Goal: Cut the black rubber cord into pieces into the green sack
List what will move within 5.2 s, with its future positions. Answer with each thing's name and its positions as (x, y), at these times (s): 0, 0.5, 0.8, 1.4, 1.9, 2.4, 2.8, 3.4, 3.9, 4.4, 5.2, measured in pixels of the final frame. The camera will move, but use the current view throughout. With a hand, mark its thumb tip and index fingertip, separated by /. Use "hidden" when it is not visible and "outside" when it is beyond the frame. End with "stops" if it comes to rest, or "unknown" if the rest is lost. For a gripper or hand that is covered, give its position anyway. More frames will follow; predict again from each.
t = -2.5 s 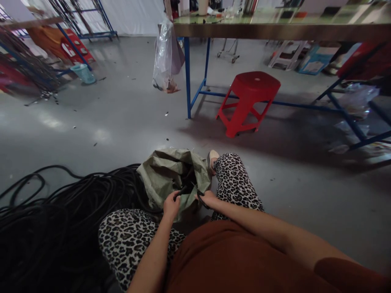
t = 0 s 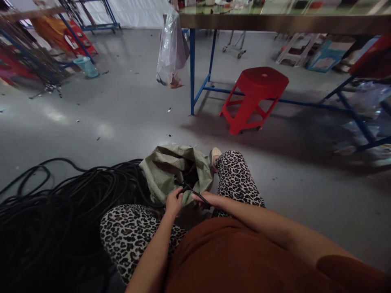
right hand: (192, 195)/(197, 204) (192, 196)/(198, 205) (191, 198)/(195, 204) (195, 200)/(198, 205) (197, 201)/(201, 206) stops

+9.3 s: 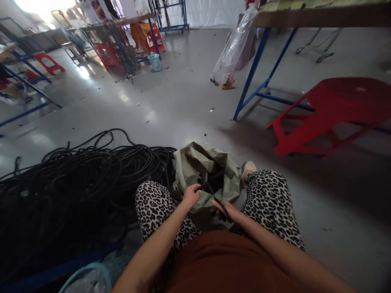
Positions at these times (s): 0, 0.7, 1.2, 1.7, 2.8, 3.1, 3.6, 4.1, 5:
black rubber cord: (200, 188) (203, 191) (204, 192) (205, 193) (206, 195) (206, 194) (206, 194) (206, 192) (203, 190)
left hand: (200, 192)/(203, 188) (201, 195)/(205, 190) (203, 196)/(206, 190) (203, 197)/(207, 191) (205, 199)/(210, 194) (204, 197)/(209, 193) (203, 197)/(207, 191) (203, 196)/(207, 191) (201, 193)/(204, 188)

